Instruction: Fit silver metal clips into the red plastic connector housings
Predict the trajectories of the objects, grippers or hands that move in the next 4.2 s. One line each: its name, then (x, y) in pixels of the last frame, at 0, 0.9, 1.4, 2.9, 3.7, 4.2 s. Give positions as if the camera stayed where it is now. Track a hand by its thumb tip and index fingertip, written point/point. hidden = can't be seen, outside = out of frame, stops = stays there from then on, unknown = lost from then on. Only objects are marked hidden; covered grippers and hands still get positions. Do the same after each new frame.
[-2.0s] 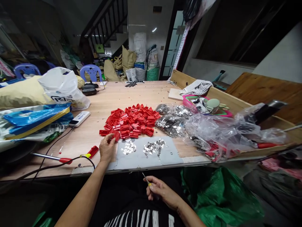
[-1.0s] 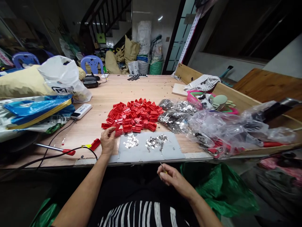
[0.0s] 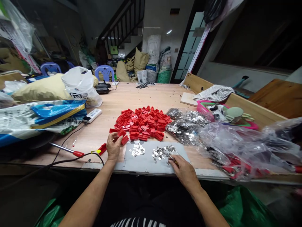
small yellow-handled screwdriver: (174, 160) (180, 161) (180, 161) (170, 167) (173, 168) (167, 165)
red plastic connector housing: (119, 135) (122, 135) (122, 135) (142, 160) (145, 166) (147, 172)
small silver metal clip: hidden hidden hidden hidden (163, 167) (154, 167)
left hand: (122, 136)/(120, 134) (125, 137)/(123, 135) (125, 137)/(122, 134) (144, 166)/(137, 153) (143, 168)/(140, 154) (144, 169)/(147, 159)
right hand: (172, 160)/(170, 159) (175, 159)/(175, 158) (174, 159)/(175, 159) (162, 167)/(162, 167) (166, 169)/(165, 168) (159, 166)/(158, 166)

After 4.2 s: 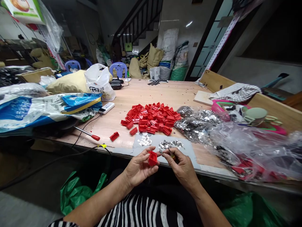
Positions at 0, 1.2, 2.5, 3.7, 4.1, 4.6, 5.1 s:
small yellow-handled screwdriver: (172, 154) (160, 158) (162, 158) (166, 158) (164, 159) (160, 159) (140, 136)
red plastic connector housing: (152, 158) (153, 164) (153, 165) (153, 159) (151, 161) (149, 164) (131, 152)
left hand: (150, 155)/(153, 148) (151, 160)/(153, 156) (152, 160)/(153, 156) (154, 162)/(156, 154) (155, 167)/(156, 157) (149, 168)/(149, 158) (131, 154)/(129, 147)
right hand: (164, 154)/(163, 154) (159, 159)/(153, 158) (160, 160)/(160, 162) (159, 158)/(162, 160) (156, 160)/(161, 161) (152, 162)/(154, 160) (141, 140)/(141, 141)

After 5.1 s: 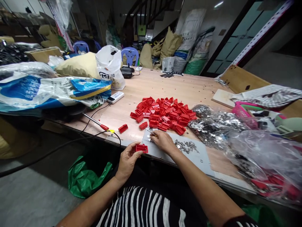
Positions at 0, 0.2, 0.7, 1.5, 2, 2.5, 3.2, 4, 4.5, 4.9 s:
small yellow-handled screwdriver: (151, 132) (149, 133) (156, 135) (167, 150) (166, 152) (169, 151) (165, 154) (156, 154) stops
red plastic connector housing: (142, 149) (139, 148) (140, 147) (154, 153) (156, 157) (155, 155) (157, 155) (150, 147) stops
small silver metal clip: hidden hidden (151, 137) (160, 150) hidden hidden hidden hidden hidden hidden
left hand: (142, 151)/(140, 143) (141, 152)/(139, 143) (142, 147)/(140, 139) (158, 157)/(157, 146) (159, 160)/(161, 153) (159, 159)/(156, 150) (160, 161)/(159, 152) (152, 153)/(155, 144) stops
right hand: (152, 137)/(151, 137) (149, 136)/(149, 136) (151, 136)/(151, 138) (160, 150)/(162, 151) (161, 153)/(160, 151) (165, 152)/(162, 151) (160, 156)/(161, 156) (160, 155)/(155, 154) stops

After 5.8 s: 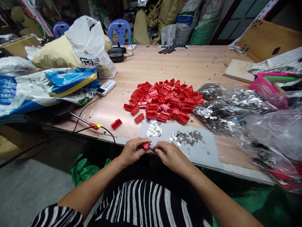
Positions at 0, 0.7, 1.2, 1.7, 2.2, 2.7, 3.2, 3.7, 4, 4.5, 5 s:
small yellow-handled screwdriver: (154, 150) (164, 151) (158, 152) (153, 142) (150, 143) (147, 144) (161, 143) (176, 141) (169, 148) (166, 151) (171, 152)
red plastic connector housing: (146, 146) (145, 146) (149, 150) (145, 148) (120, 127) stops
red plastic connector housing: (139, 118) (139, 118) (139, 118) (139, 118) (138, 119) (140, 145) (153, 151) (153, 149) (154, 151) stops
small silver metal clip: hidden hidden hidden hidden hidden hidden hidden (166, 142) (161, 148) (159, 149) hidden
left hand: (149, 151)/(152, 142) (149, 151)/(149, 142) (146, 145)/(148, 146) (142, 144)/(140, 146) (126, 134)/(117, 122) (145, 149)/(141, 139) (156, 156)/(151, 146) (154, 154)/(151, 144) (155, 155)/(155, 146) stops
right hand: (157, 150)/(154, 152) (163, 153)/(158, 149) (156, 155)/(149, 145) (155, 142)/(149, 140) (138, 122)/(137, 118) (146, 145)/(144, 145) (175, 137)/(173, 135) (169, 141)/(169, 142) (163, 149)/(163, 150) (162, 151)/(159, 152) (162, 149)/(162, 151)

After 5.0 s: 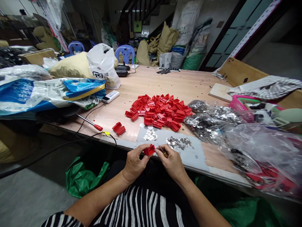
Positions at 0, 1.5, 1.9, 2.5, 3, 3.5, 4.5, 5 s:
small yellow-handled screwdriver: (164, 152) (161, 148) (158, 147) (161, 151) (162, 153) (161, 154) (152, 133) (158, 140)
red plastic connector housing: (149, 151) (147, 148) (145, 149) (149, 153) (150, 156) (151, 157) (133, 141) (140, 142)
left hand: (149, 153)/(151, 145) (149, 151)/(148, 143) (148, 151)/(150, 144) (153, 158)/(153, 149) (153, 158)/(156, 151) (153, 162)/(152, 153) (137, 145)/(133, 139) (143, 143)/(142, 135)
right hand: (156, 149)/(157, 152) (154, 147)/(156, 150) (152, 148)/(156, 150) (155, 153)/(158, 158) (154, 153)/(159, 158) (156, 156)/(155, 154) (151, 136)/(151, 136) (151, 141)/(151, 143)

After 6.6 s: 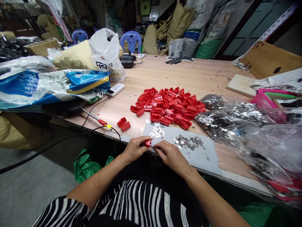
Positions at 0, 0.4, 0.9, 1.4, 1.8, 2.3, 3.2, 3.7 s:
small yellow-handled screwdriver: (155, 148) (153, 148) (160, 146) (159, 148) (159, 146) (168, 148) (184, 151) (181, 149)
red plastic connector housing: (147, 143) (147, 143) (146, 142) (151, 147) (152, 148) (132, 129) (141, 124) (141, 124)
red plastic connector housing: hidden hidden hidden hidden hidden (167, 121) (151, 146) (154, 147)
left hand: (151, 148)/(153, 138) (150, 148)/(153, 139) (149, 140)/(147, 136) (148, 140)/(152, 141) (149, 141)/(151, 142) (136, 129)/(130, 123) (149, 144)/(151, 141) (153, 145)/(153, 142)
right hand: (157, 148)/(153, 148) (155, 148)/(152, 149) (160, 150)/(155, 142) (159, 153)/(152, 142) (159, 146)/(152, 144) (168, 125)/(170, 119) (175, 149)/(174, 147) (176, 148)/(175, 148)

